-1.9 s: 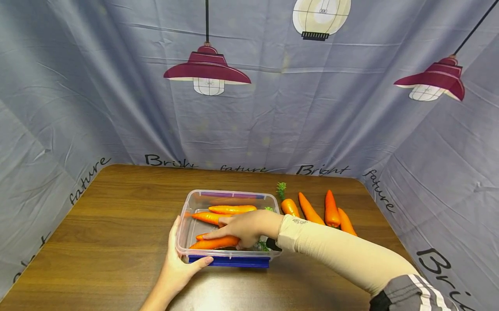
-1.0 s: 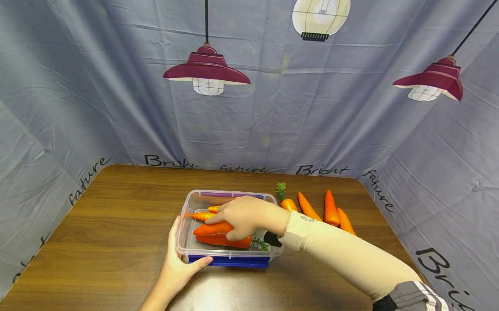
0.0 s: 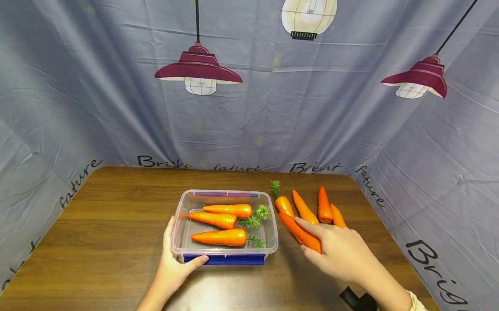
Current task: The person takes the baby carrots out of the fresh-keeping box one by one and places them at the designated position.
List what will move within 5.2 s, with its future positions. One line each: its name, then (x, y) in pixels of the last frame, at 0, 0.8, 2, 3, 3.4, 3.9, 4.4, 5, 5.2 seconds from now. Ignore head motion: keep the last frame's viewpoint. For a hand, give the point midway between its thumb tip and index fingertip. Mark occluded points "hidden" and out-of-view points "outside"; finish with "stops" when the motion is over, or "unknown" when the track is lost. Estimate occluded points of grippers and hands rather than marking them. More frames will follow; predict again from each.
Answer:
orange toy carrot with green leaves: (304, 237) (304, 264) stops
right hand: (303, 233) (303, 263) (299, 261) (265, 212) (237, 225) (229, 237) (226, 240) stops

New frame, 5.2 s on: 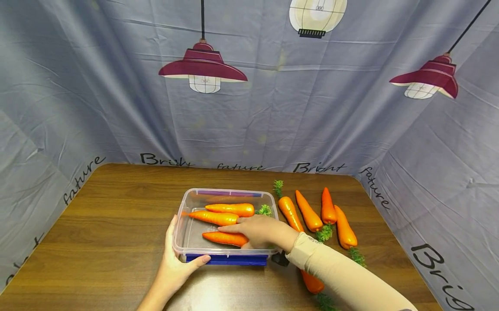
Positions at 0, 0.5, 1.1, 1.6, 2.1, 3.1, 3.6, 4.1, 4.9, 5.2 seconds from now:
orange toy carrot with green leaves: (229, 239) (232, 227) (242, 215) (267, 214) (307, 233) (336, 264) (331, 265) (329, 262) (327, 263) (334, 281)
right hand: (230, 241) (236, 229) (242, 216) (263, 213) (303, 231) (330, 263) (327, 265) (325, 261) (324, 253) (318, 233)

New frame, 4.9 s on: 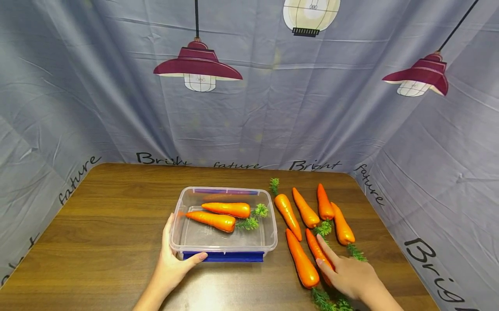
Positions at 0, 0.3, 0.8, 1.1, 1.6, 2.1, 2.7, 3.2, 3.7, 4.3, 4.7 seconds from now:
orange toy carrot with green leaves: (320, 257) (325, 269) stops
orange toy carrot with green leaves: (214, 221) (214, 221) (214, 221) (214, 221) (214, 221) (211, 220) (210, 224) (210, 223) (219, 214) (272, 231) (320, 243)
right hand: (320, 249) (313, 229) (260, 200) (230, 197) (215, 211) (211, 219) (207, 226) (208, 224) (215, 213) (267, 226) (314, 239)

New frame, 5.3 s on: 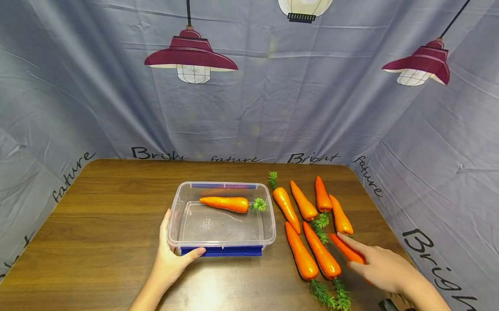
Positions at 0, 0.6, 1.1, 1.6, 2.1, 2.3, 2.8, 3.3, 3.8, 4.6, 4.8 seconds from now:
orange toy carrot with green leaves: (351, 254) (349, 254) (347, 255) (344, 254) (342, 252) (342, 252) (338, 244) stops
right hand: (345, 250) (344, 252) (341, 249) (337, 245) (336, 242) (336, 241) (344, 231) (310, 198) (245, 187) (222, 205) (221, 207)

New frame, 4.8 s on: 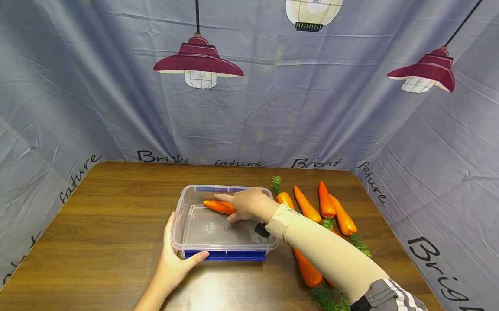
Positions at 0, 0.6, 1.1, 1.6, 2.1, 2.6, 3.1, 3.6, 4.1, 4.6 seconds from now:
orange toy carrot with green leaves: (226, 208) (224, 211) (224, 212) (226, 207) (231, 204) (263, 203) (323, 225) (369, 248) (376, 257) (371, 262)
right hand: (224, 210) (224, 214) (224, 215) (226, 209) (230, 203) (260, 201) (318, 222) (364, 244) (375, 254) (369, 260)

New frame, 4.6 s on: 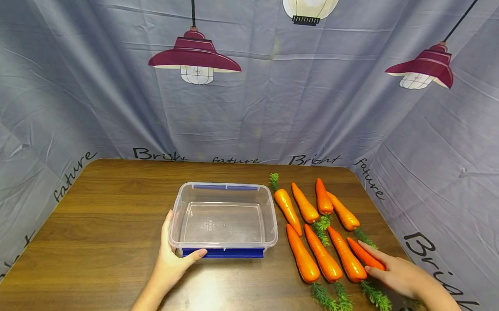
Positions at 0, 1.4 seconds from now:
right hand: (367, 256) (359, 243)

